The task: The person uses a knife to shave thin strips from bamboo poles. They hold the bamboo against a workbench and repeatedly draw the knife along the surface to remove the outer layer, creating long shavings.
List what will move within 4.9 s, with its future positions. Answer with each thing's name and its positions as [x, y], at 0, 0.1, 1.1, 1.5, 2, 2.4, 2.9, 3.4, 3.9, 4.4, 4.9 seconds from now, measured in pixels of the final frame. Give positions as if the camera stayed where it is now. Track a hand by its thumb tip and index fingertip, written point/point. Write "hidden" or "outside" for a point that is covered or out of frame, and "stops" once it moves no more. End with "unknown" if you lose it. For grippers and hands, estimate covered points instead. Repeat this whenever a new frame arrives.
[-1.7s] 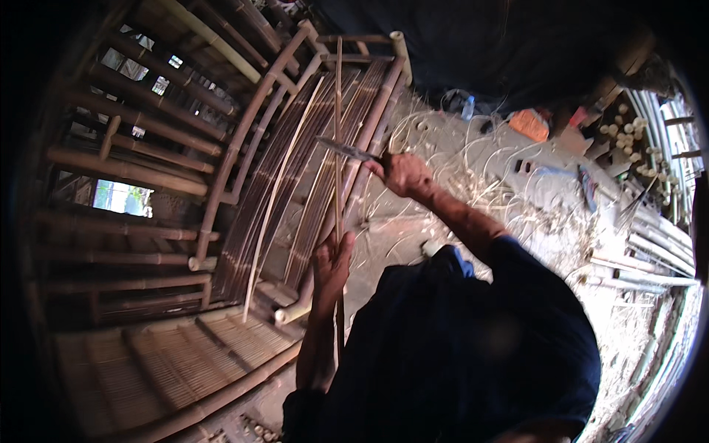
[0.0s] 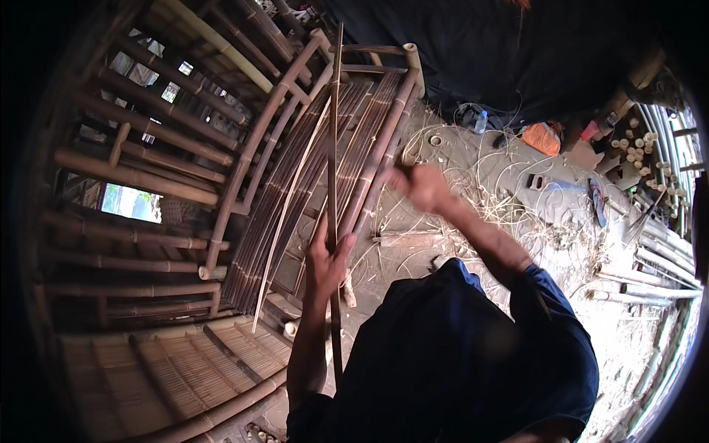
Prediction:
long-bladed knife with black handle: [382, 168] [363, 189] [346, 189] [388, 103] [383, 124] [334, 239] [371, 128] [447, 54] [342, 211] [369, 128] [389, 55]
long thin bamboo strip: [332, 216] [332, 218] [334, 242] [352, 238] [327, 245] [330, 232] [351, 237] [348, 230] [329, 224] [347, 224] [366, 223]
left hand: [343, 241]/[332, 221] [347, 227]/[332, 205] [352, 332]/[328, 296] [362, 356]/[338, 321] [328, 283]/[337, 287] [341, 237]/[335, 225] [359, 322]/[348, 297] [355, 322]/[350, 309] [347, 243]/[330, 221] [349, 319]/[336, 286] [353, 357]/[336, 329]
right hand: [399, 148]/[411, 161] [376, 196]/[388, 194] [367, 176]/[386, 171] [393, 111]/[408, 121] [389, 128]/[400, 133] [348, 244]/[356, 225] [381, 138]/[404, 137] [448, 67]/[465, 88] [354, 212]/[371, 207] [378, 139]/[404, 134] [403, 63]/[430, 69]

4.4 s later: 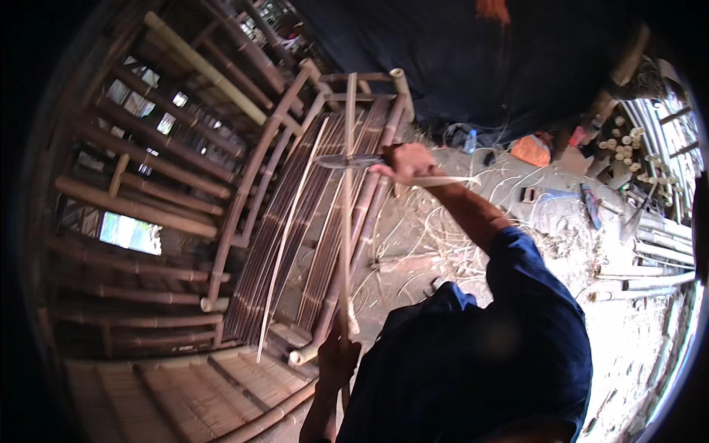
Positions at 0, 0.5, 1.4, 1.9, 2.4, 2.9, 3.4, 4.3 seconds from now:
long-bladed knife with black handle: [361, 161] [376, 86] [374, 201] [409, 112] [356, 250] [352, 196] [353, 228] [389, 111]
long thin bamboo strip: [346, 255] [364, 252] [346, 273] [339, 251] [277, 334] [350, 234] [344, 260] [357, 237]
left hand: [353, 344]/[339, 314] [360, 380]/[341, 354] [354, 360]/[339, 336] [347, 382]/[332, 369] [303, 303]/[292, 289] [352, 299]/[347, 282] [362, 291]/[353, 278] [367, 374]/[358, 352]
right hand: [371, 171]/[396, 164] [389, 94]/[416, 97] [367, 208]/[386, 196] [414, 127]/[429, 141] [349, 266]/[356, 275] [345, 220]/[351, 225] [363, 246]/[380, 237] [397, 103]/[420, 119]

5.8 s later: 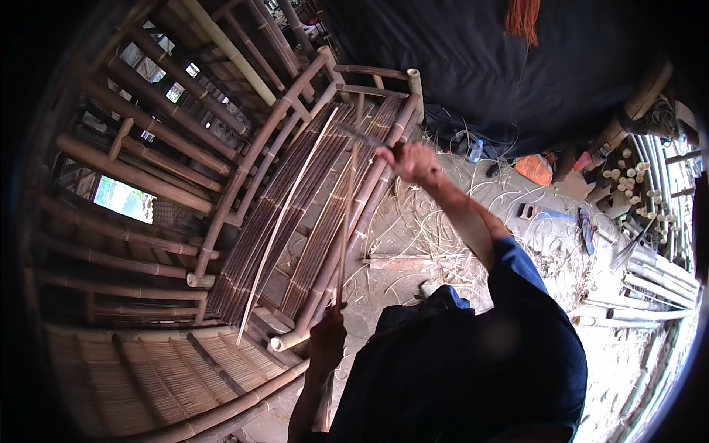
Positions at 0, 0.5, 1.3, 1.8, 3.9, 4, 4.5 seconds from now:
long-bladed knife with black handle: [373, 143] [427, 106] [410, 150] [382, 241] [387, 177] [404, 137] [436, 165]
long thin bamboo strip: [341, 266] [353, 259] [389, 238] [387, 221] [373, 223] [376, 229] [366, 251]
left hand: [337, 313]/[344, 302] [346, 332]/[354, 325] [367, 325]/[365, 320] [398, 233]/[392, 231] [373, 279]/[375, 275] [373, 297]/[376, 299] [364, 302]/[366, 305]
right hand: [377, 174]/[401, 168] [427, 121]/[435, 118] [409, 155]/[418, 169] [400, 242]/[414, 241] [405, 169]/[416, 165] [413, 151]/[427, 160] [427, 153]/[429, 172]

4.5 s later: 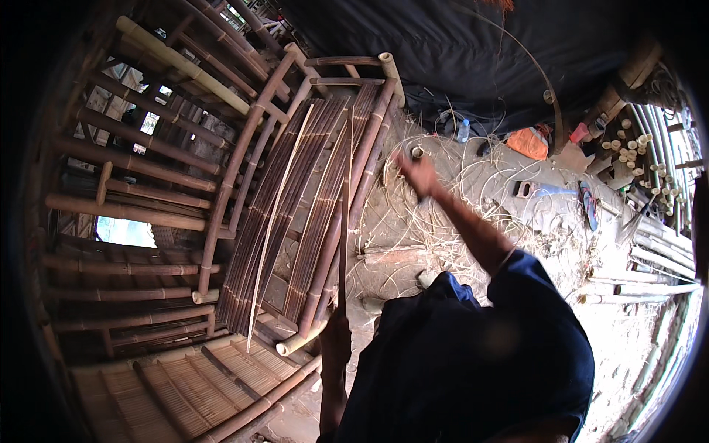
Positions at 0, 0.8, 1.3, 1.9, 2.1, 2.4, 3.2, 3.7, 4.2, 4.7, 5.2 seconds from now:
long-bladed knife with black handle: [409, 166] [389, 157] [367, 224] [381, 161] [431, 82] [407, 191] [373, 173] [434, 103] [347, 238] [362, 176] [417, 102]
long thin bamboo strip: [342, 266] [364, 230] [357, 246] [359, 230] [379, 241] [359, 265] [362, 245] [394, 239] [343, 244] [352, 259] [351, 290]
left hand: [344, 317]/[348, 319] [359, 317]/[361, 320] [356, 291]/[357, 295] [340, 351]/[345, 357] [340, 393]/[339, 398] [373, 302]/[364, 298] [362, 344]/[355, 325] [348, 365]/[344, 354] [343, 249]/[350, 245] [349, 308]/[353, 298] [346, 344]/[350, 342]
right hand: [396, 156]/[404, 173] [386, 176]/[407, 169] [376, 232]/[397, 223] [406, 147]/[426, 146] [435, 88]/[457, 98] [406, 193]/[420, 190] [383, 183]/[408, 181] [423, 121]/[419, 117] [360, 249]/[377, 227] [374, 185]/[401, 175] [419, 118]/[440, 135]

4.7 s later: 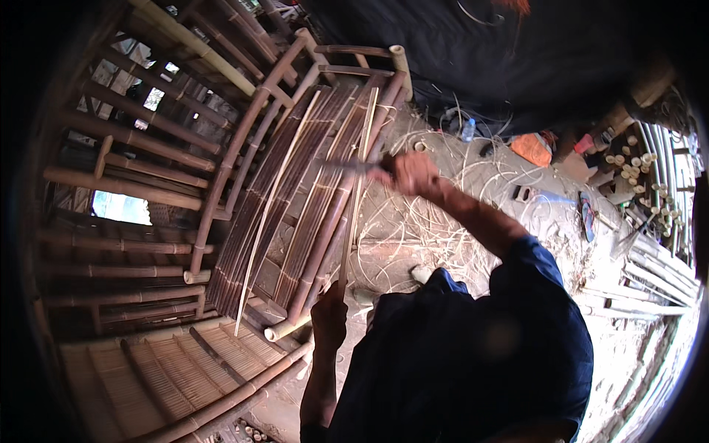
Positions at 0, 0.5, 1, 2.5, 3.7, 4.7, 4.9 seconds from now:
long-bladed knife with black handle: [362, 166] [423, 96] [366, 217] [311, 186] [338, 118] [301, 201] [299, 201]
long thin bamboo strip: [347, 249] [344, 281] [349, 293] [250, 259] [284, 193] [295, 242] [296, 241]
left hand: [341, 298]/[345, 289] [336, 335]/[340, 333] [345, 319]/[351, 326] [194, 320]/[198, 313] [238, 260]/[242, 257] [283, 267]/[288, 266] [284, 264]/[289, 264]
right hand: [374, 175]/[402, 168] [424, 113]/[443, 131] [377, 206]/[399, 197] [300, 197]/[302, 205] [330, 128]/[334, 129] [306, 205]/[307, 199] [304, 206]/[306, 198]

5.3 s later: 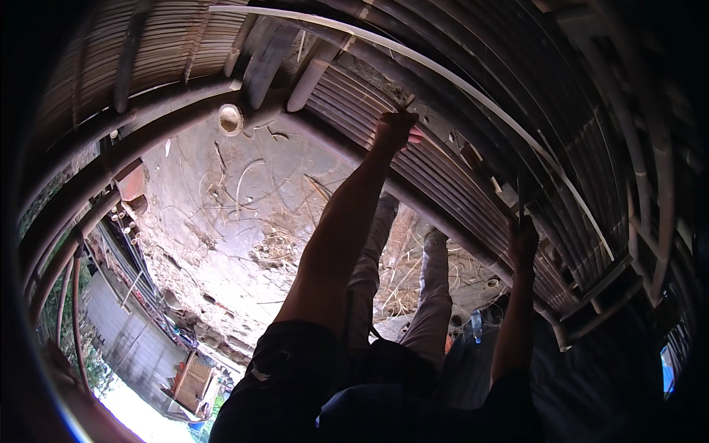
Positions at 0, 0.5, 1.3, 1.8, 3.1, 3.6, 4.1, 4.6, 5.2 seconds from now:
long-bladed knife with black handle: [521, 208] [488, 246] [447, 276] [409, 342] hidden [407, 348] [403, 399] [410, 438] [379, 441]
long thin bamboo strip: [463, 86] [463, 86] [463, 86] [502, 124] [606, 284] [446, 359] [320, 376] [383, 421] [367, 439]
left hand: [416, 115]/[416, 121] [425, 115]/[413, 94] [402, 128]/[397, 117] [488, 110]/[493, 101] [590, 324]/[592, 307] [418, 341]/[418, 318] [282, 371]/[283, 364] [355, 416]/[369, 402] [345, 442]/[371, 434]
right hand: [508, 218]/[517, 223] [474, 260]/[480, 259] [433, 297]/[440, 297] [393, 344]/[394, 349] [301, 324]/[303, 325] [387, 342]/[391, 339] [402, 404]/[402, 396] [400, 441]/[400, 424] [354, 440]/[373, 429]

